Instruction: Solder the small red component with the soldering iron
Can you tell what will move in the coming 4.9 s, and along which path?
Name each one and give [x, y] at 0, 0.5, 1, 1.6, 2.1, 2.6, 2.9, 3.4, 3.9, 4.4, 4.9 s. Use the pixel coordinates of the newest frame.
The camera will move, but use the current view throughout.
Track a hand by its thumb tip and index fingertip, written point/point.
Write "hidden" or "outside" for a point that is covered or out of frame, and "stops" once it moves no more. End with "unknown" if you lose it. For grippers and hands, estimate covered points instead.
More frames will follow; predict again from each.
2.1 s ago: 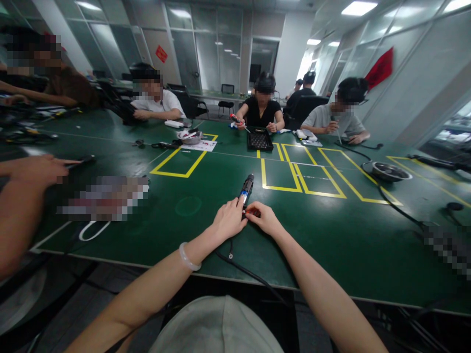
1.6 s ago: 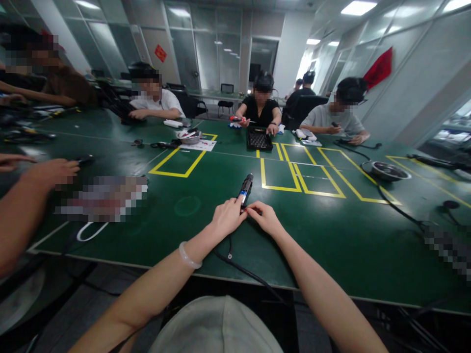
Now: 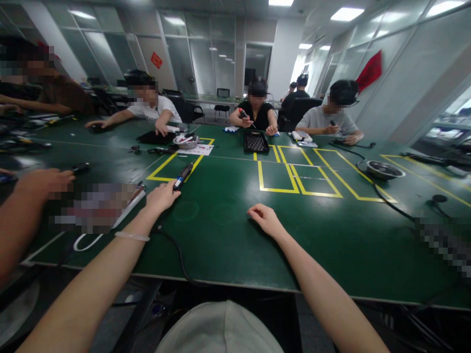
black and blue corded soldering iron: [182, 177] [181, 179] [180, 181] [180, 181] [180, 181] [180, 181] [180, 181] [182, 179] [200, 185] [220, 191] [246, 195]
left hand: [179, 191]/[175, 184] [181, 195]/[174, 191] [198, 189]/[196, 187] [247, 218]/[252, 204] [247, 220]/[248, 212] [244, 217]/[246, 213] [244, 215]/[245, 213] [187, 192]/[178, 184] unknown

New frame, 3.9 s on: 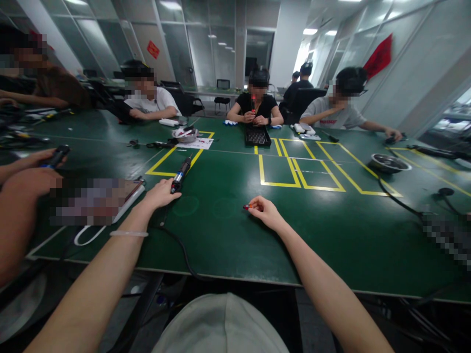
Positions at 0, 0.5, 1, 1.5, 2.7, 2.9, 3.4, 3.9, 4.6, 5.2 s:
black and blue corded soldering iron: [199, 179] [220, 185] [247, 189] [247, 189] [222, 183] [203, 180] [180, 173] [182, 171] [180, 175] [180, 175]

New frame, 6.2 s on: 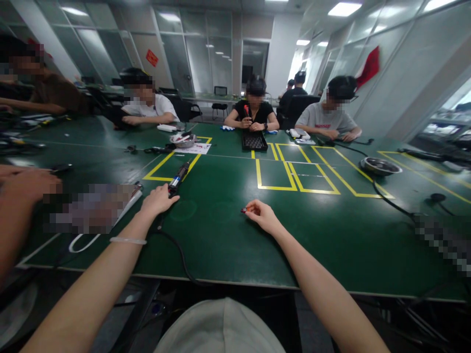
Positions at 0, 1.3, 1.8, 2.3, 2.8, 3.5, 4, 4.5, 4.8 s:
black and blue corded soldering iron: [178, 179] [245, 194] [244, 193] [243, 193] [243, 194] [242, 193] [204, 186] [176, 177] [176, 178]
left hand: [179, 195]/[169, 187] [241, 219]/[241, 201] [242, 218]/[241, 200] [239, 211]/[241, 200] [235, 206]/[240, 200] [243, 213]/[240, 199] [202, 203]/[198, 190] [174, 192]/[170, 182] [173, 195]/[167, 189]

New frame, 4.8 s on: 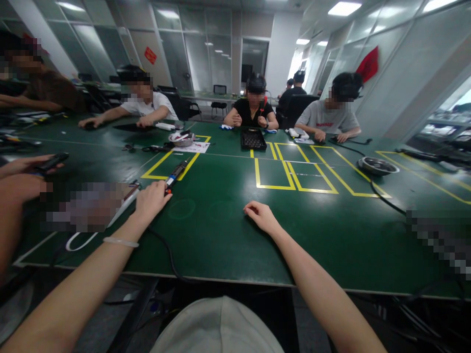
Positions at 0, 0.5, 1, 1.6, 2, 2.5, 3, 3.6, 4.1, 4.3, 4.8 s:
black and blue corded soldering iron: [174, 176] [171, 179] [171, 179] [171, 179] [171, 179] [172, 179] [193, 184] [242, 192] stops
left hand: [171, 194]/[165, 188] [198, 188]/[199, 187] [240, 209]/[246, 203] [240, 215]/[248, 197] [201, 191]/[199, 180] [173, 192]/[164, 188] [198, 200]/[188, 195] [241, 215]/[235, 206] [241, 215]/[236, 207] [243, 215]/[237, 204] [243, 209]/[238, 199]

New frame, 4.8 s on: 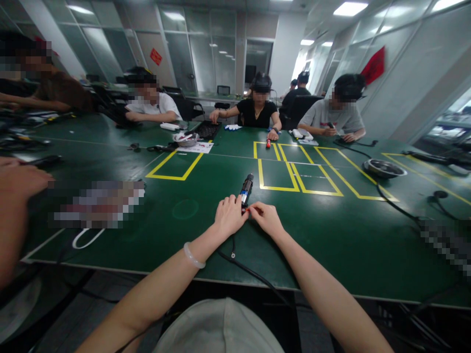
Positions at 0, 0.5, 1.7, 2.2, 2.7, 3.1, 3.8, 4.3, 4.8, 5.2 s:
black and blue corded soldering iron: [246, 192] [243, 191] [187, 177] [187, 175] [188, 174] [185, 178] stops
left hand: [247, 211]/[242, 200] [241, 211]/[238, 195] [188, 191]/[182, 186] [189, 192]/[184, 187] [195, 185]/[190, 186] [249, 215]/[246, 216] [245, 214]/[249, 212] [242, 212]/[244, 208] [188, 192]/[178, 187] [190, 193]/[182, 188]

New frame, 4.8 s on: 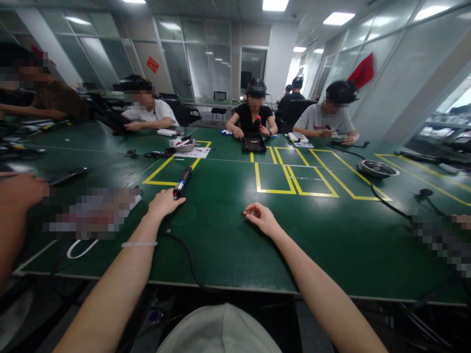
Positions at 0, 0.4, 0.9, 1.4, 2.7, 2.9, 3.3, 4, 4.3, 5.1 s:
black and blue corded soldering iron: [183, 182] [184, 184] [224, 194] [244, 198] [205, 192] [182, 185] [175, 182] [174, 181] [172, 185] [172, 185]
left hand: [185, 198]/[175, 193] [188, 199]/[179, 194] [226, 215]/[218, 207] [244, 221]/[237, 212] [201, 212]/[191, 201] [183, 201]/[170, 196] [174, 198]/[165, 193] [169, 190]/[163, 191] [210, 192]/[211, 192] [241, 213]/[246, 208]

